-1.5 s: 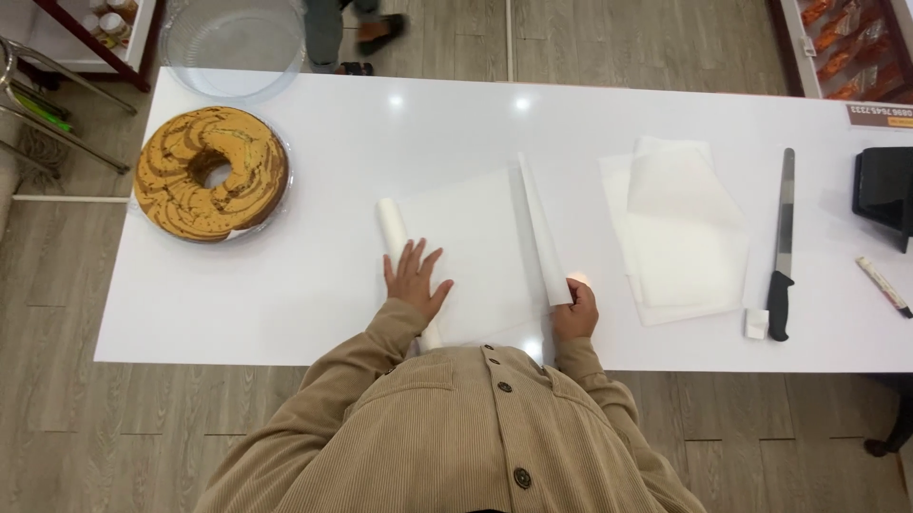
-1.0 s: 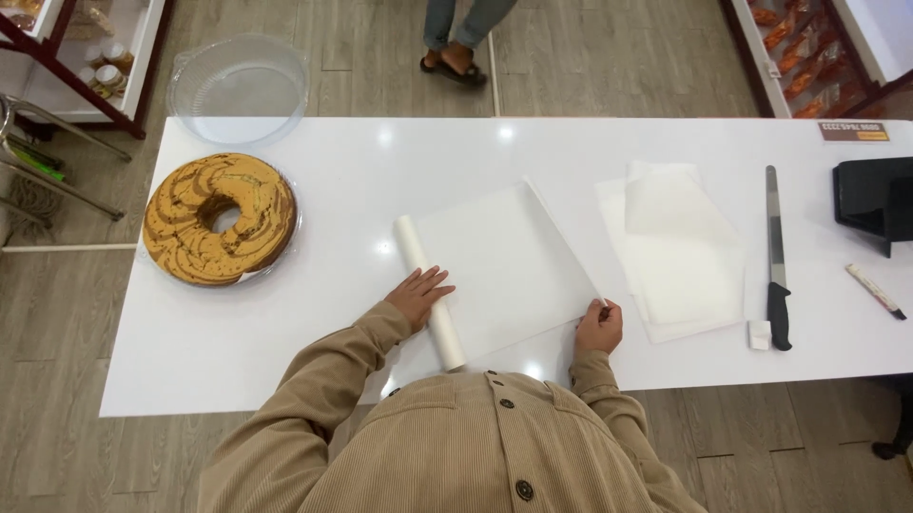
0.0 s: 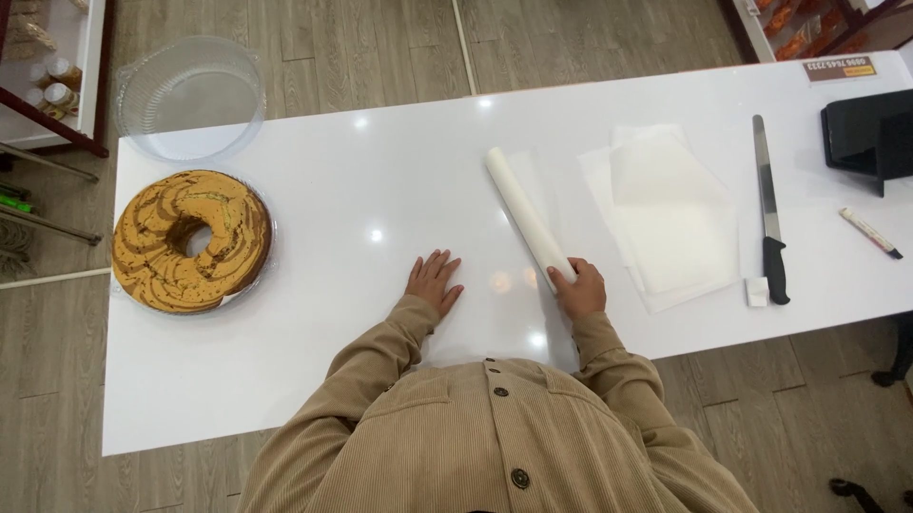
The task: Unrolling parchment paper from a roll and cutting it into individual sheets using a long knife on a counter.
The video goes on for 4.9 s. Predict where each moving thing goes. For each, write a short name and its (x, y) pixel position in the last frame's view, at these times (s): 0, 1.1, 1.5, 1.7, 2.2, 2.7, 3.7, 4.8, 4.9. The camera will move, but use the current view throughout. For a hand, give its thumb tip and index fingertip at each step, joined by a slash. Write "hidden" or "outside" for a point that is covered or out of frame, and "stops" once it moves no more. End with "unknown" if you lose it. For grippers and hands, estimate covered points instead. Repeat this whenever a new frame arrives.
stack of cut parchment sheets: (663, 215) (637, 213) (616, 218) (619, 221) (615, 228) (625, 232) (645, 212) (665, 213) (637, 216)
left hand: (461, 283)/(458, 260) (599, 239)/(564, 232) (588, 220)/(541, 227) (587, 226)/(545, 230) (595, 226)/(549, 225) (627, 212)/(573, 232) (609, 208)/(616, 207) unknown
right hand: (548, 268)/(564, 263) (669, 203)/(689, 196) (644, 210)/(663, 204) (647, 205)/(657, 210) (627, 212)/(630, 217) (635, 218)/(605, 231) (662, 240)/(631, 216) (666, 237)/(649, 222) (661, 241)/(643, 224)

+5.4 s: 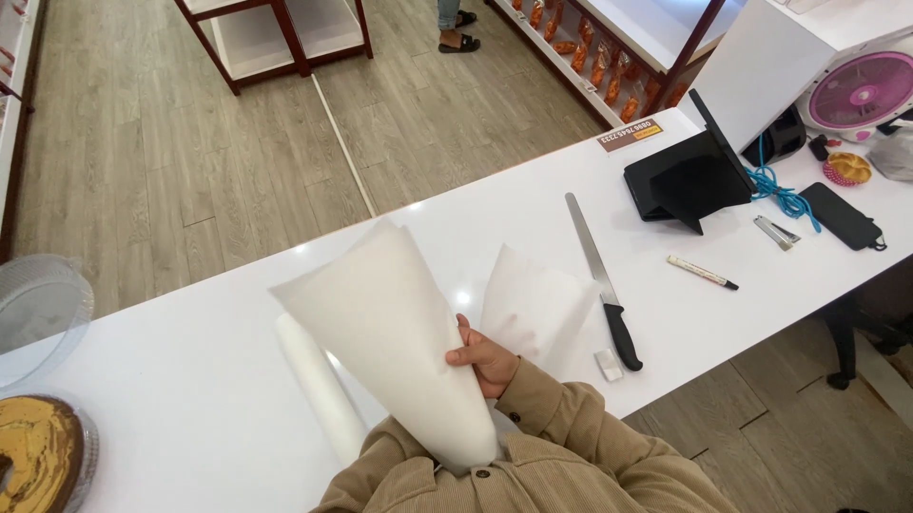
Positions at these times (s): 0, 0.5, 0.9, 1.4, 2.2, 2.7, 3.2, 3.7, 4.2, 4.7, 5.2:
stack of cut parchment sheets: (399, 342) (432, 341) (453, 342) (451, 339) (457, 344) (449, 348) (407, 334) (443, 344) (443, 340) (445, 328) (415, 329)
left hand: (450, 425)/(462, 411) (519, 372)/(487, 349) (434, 360)/(413, 345) (410, 365)/(393, 341) (403, 345)/(414, 349) (402, 342)/(415, 350) (380, 339)/(404, 346) (390, 341)/(385, 355) (429, 355)/(421, 352) (397, 382)/(381, 367) (393, 382)/(356, 374)
right hand: (441, 359)/(425, 340) (447, 348)/(433, 332) (472, 340)/(482, 324) (466, 329)/(467, 314) (484, 327)/(493, 327) (463, 332)/(464, 321) (453, 316)/(454, 306) (482, 329)/(496, 318) (473, 330)/(482, 312) (486, 321)/(482, 298) (479, 344)/(482, 322)

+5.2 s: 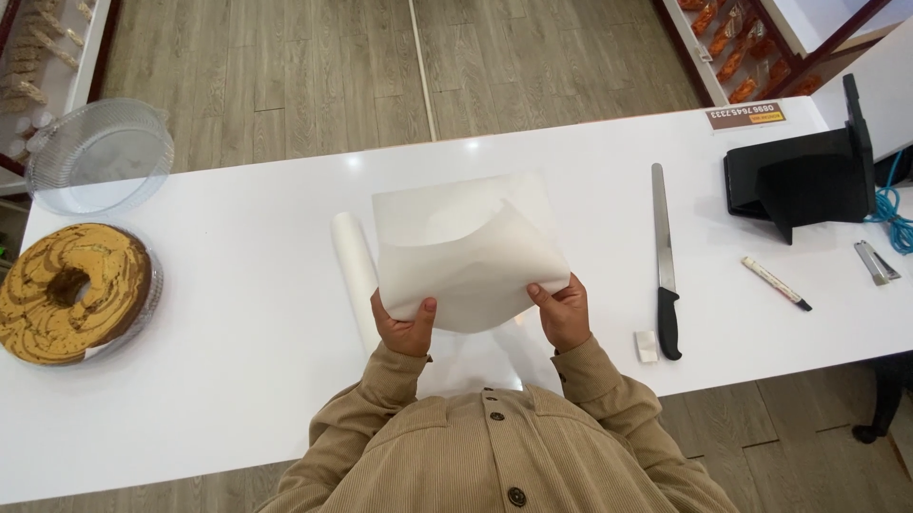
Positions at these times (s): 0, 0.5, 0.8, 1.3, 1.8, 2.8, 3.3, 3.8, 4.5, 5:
stack of cut parchment sheets: (469, 254) (483, 280) (485, 279) (513, 266) (500, 291) (497, 288) (497, 288) (507, 298) (508, 307) (502, 305)
left hand: (437, 298)/(404, 280) (439, 291)/(444, 264) (453, 305)/(461, 279) (481, 309)/(478, 311) (500, 347)/(504, 330) (485, 290)/(467, 258) (447, 270)/(413, 254) (457, 280)/(422, 267) stops
right hand: (527, 286)/(536, 265) (553, 256)/(550, 245) (543, 279)/(540, 253) (556, 282)/(561, 250) (589, 283)/(582, 286) (561, 308)/(596, 293) (555, 308)/(585, 296) (550, 326)/(591, 314) (564, 301)/(595, 308) (554, 307)/(576, 301)

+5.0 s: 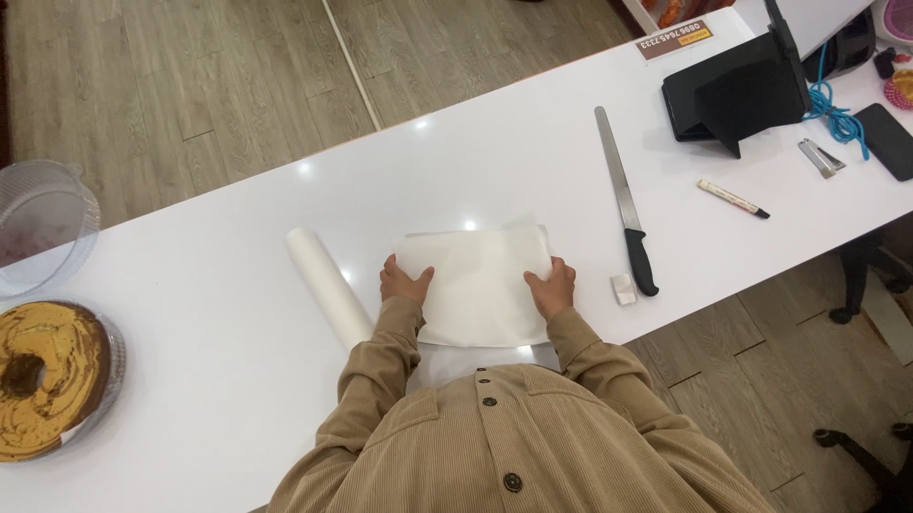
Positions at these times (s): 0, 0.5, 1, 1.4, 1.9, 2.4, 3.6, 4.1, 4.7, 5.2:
stack of cut parchment sheets: (476, 285) (480, 272) (491, 267) (481, 267) (480, 255) (481, 304) (475, 299) stops
left hand: (429, 266)/(393, 260) (427, 263)/(384, 251) (417, 269)/(408, 247) (400, 273)/(395, 259) (409, 275)/(402, 263) (424, 305)/(416, 301) (415, 304)/(405, 298) stops
right hand: (527, 275)/(548, 263) (536, 262)/(538, 253) (566, 252)/(564, 232) (545, 260)/(549, 238) (536, 256)/(545, 236) (533, 284)/(535, 272) stops

